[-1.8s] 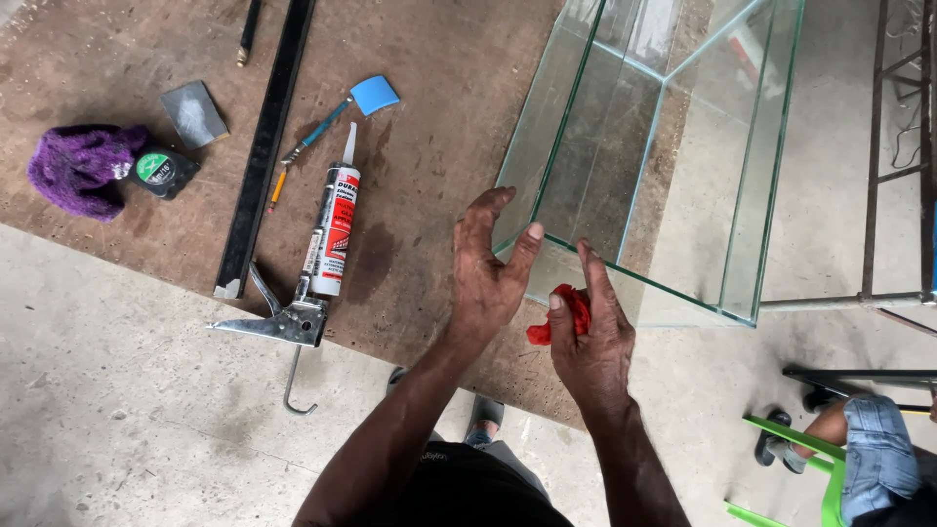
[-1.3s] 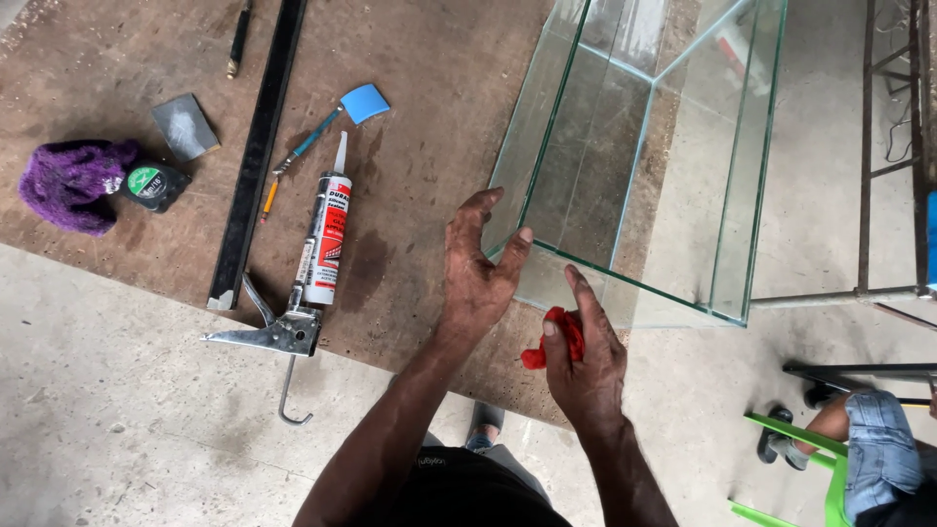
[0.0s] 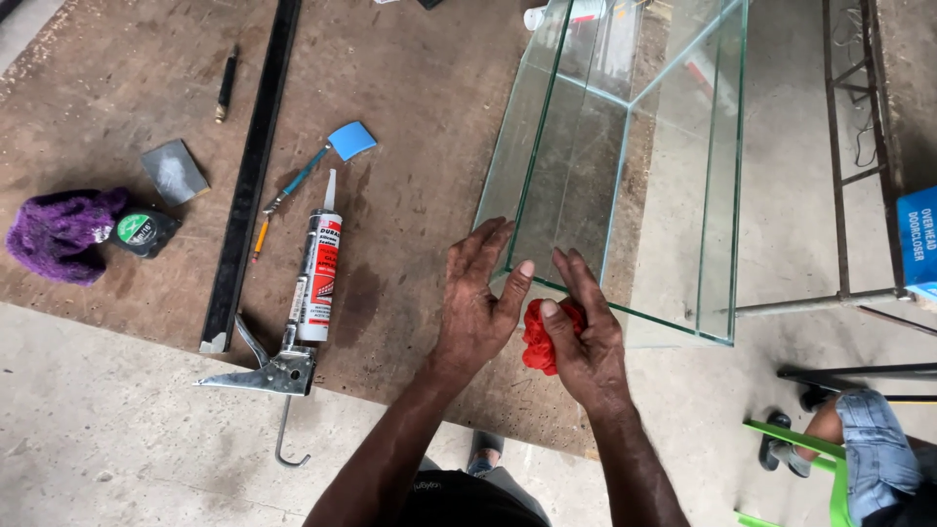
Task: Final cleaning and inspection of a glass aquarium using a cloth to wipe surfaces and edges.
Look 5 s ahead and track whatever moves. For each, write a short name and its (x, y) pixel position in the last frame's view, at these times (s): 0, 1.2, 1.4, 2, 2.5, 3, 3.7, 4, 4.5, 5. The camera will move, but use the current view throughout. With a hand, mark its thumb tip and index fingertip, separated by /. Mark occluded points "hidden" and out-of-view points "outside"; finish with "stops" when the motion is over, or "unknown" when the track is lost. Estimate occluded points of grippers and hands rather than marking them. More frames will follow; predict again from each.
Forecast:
red cloth: (548, 335) (704, 243) (697, 177) (641, 26) (632, 3) (629, 1) outside outside outside outside
left hand: (530, 265)/(515, 224) (473, 181)/(475, 152) (473, 113)/(487, 100) outside outside outside outside outside outside outside
right hand: (545, 307)/(570, 254) (706, 204)/(687, 179) (678, 130)/(673, 134) outside outside outside outside outside outside outside

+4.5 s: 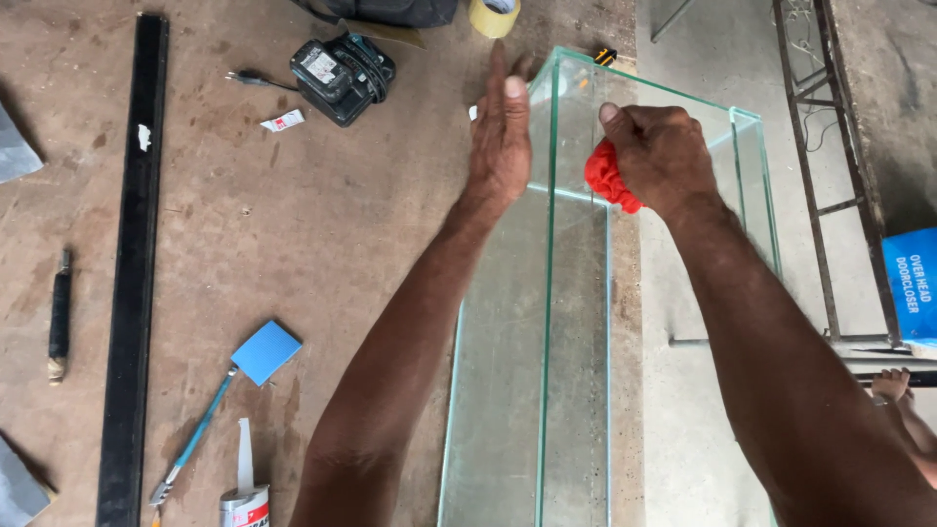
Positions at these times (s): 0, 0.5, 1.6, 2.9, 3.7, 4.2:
red cloth: (609, 176) (606, 195) (605, 206) (626, 220) (785, 374) outside
left hand: (512, 85)/(496, 43) (527, 83)/(519, 38) (516, 82)/(503, 37) (531, 119)/(529, 70) (272, 476)/(305, 425) unknown
right hand: (604, 107)/(611, 156) (617, 148)/(599, 89) (617, 156)/(602, 99) (642, 176)/(630, 130) (813, 317)/(809, 239) outside

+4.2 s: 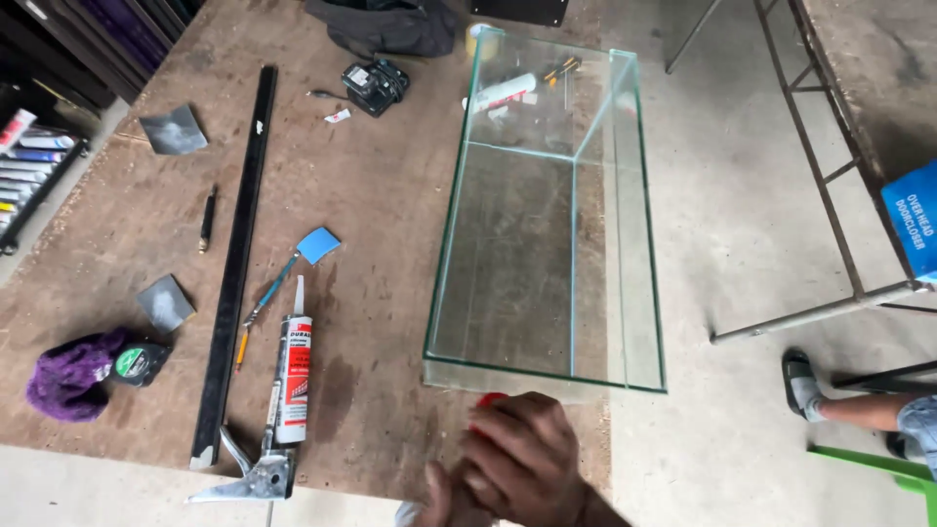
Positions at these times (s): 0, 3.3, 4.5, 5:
red cloth: (492, 400) outside (427, 507) outside
right hand: (469, 459)/(463, 438) outside outside outside

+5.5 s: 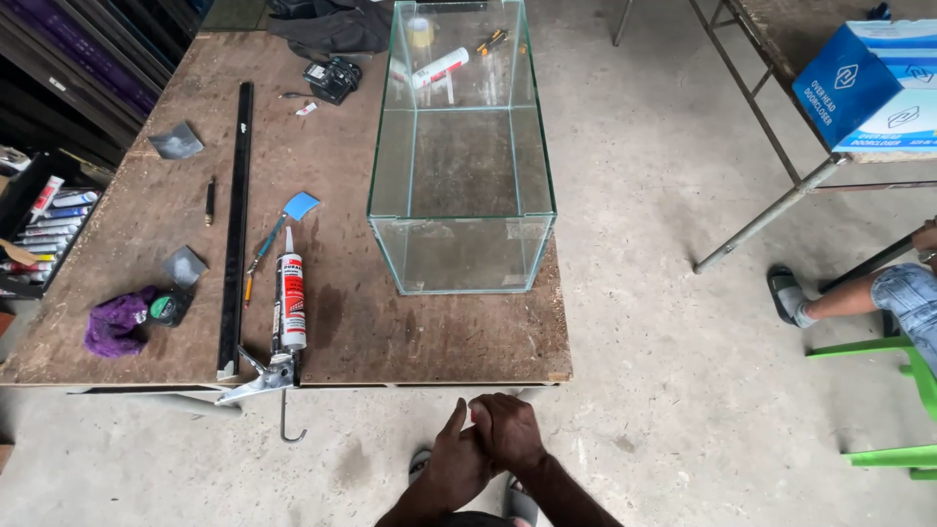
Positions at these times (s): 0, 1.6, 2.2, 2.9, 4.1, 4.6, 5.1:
red cloth: hidden (525, 473) (501, 420) (471, 354) (457, 308) stops
left hand: (464, 406)/(485, 416) (516, 445)/(513, 476) (433, 393)/(488, 404) (335, 383)/(389, 370) (513, 353)/(510, 346) (565, 362)/(591, 352) (637, 346)/(641, 307)
right hand: (475, 404)/(474, 411) (534, 462)/(541, 425) (458, 433)/(454, 395) (500, 345)/(486, 339) (593, 371)/(603, 368) (527, 408)/(523, 397) (602, 370)/(568, 356)

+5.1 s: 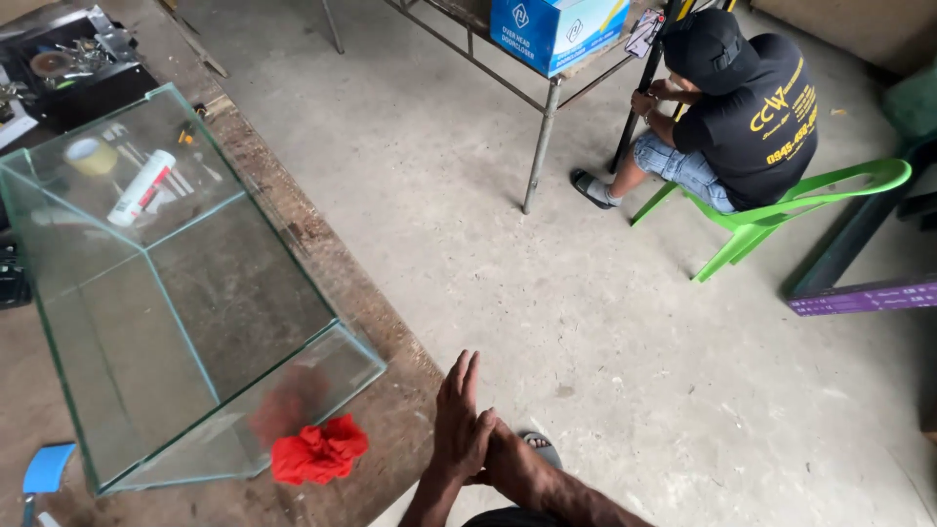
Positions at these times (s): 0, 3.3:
left hand: (490, 410)/(477, 352) (415, 526)/(353, 519)

